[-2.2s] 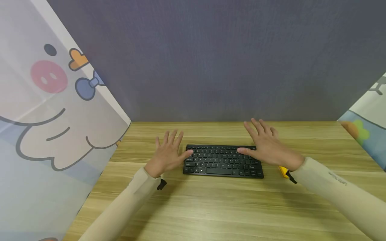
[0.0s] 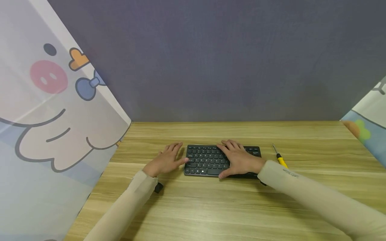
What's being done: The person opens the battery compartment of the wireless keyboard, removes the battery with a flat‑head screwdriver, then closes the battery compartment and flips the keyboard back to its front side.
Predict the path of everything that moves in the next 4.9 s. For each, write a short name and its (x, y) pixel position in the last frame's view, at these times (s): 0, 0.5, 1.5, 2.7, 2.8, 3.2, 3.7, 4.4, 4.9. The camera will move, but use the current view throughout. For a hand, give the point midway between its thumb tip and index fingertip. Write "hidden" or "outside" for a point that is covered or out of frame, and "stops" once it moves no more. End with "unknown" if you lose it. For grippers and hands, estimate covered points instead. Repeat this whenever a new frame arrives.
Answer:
black wireless keyboard: (223, 161) (223, 161) (223, 161) (223, 159) (223, 157) (221, 152) (216, 146) (212, 137) (212, 133)
right hand: (218, 162) (215, 163) (214, 164) (214, 161) (214, 159) (213, 151) (211, 144) (212, 136) (214, 133)

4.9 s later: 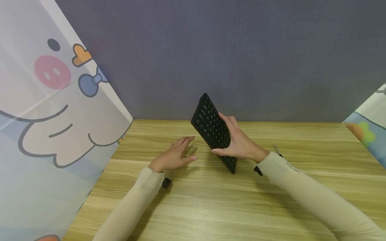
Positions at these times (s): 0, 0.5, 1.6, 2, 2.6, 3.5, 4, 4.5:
black wireless keyboard: (215, 132) (215, 129) (222, 129) (223, 129) (228, 130) (231, 131) (236, 131) (242, 133)
right hand: (216, 133) (217, 130) (225, 129) (227, 129) (233, 123) (242, 114) (249, 113) (261, 117)

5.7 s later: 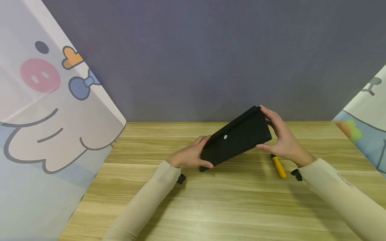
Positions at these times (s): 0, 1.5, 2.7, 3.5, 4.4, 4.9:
black wireless keyboard: (236, 139) (224, 150) (221, 156) stops
left hand: (213, 152) (199, 156) (198, 157) (197, 157) (195, 156) (192, 156)
right hand: (259, 127) (254, 148) (249, 159) (247, 157) (241, 147) (241, 147)

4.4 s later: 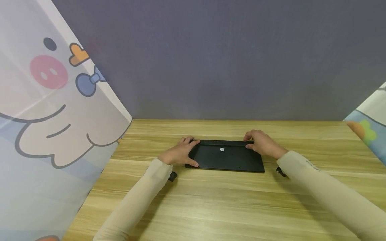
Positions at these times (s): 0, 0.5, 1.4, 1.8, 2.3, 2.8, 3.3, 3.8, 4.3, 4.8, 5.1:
black battery cover: hidden hidden hidden hidden hidden hidden hidden (245, 141) (245, 141) (245, 133) (244, 133)
right hand: (247, 146) (247, 146) (248, 146) (248, 146) (248, 146) (248, 146) (248, 146) (248, 143) (248, 142) (249, 134) (247, 134)

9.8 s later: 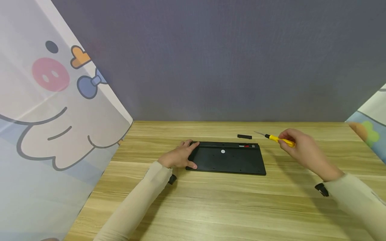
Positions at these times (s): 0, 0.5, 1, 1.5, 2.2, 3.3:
yellow-handled screwdriver: (273, 138) (264, 140) (260, 138) (259, 138) (257, 137) (263, 136)
right hand: (284, 143) (271, 141) (266, 138) (265, 134) (261, 133) (276, 131)

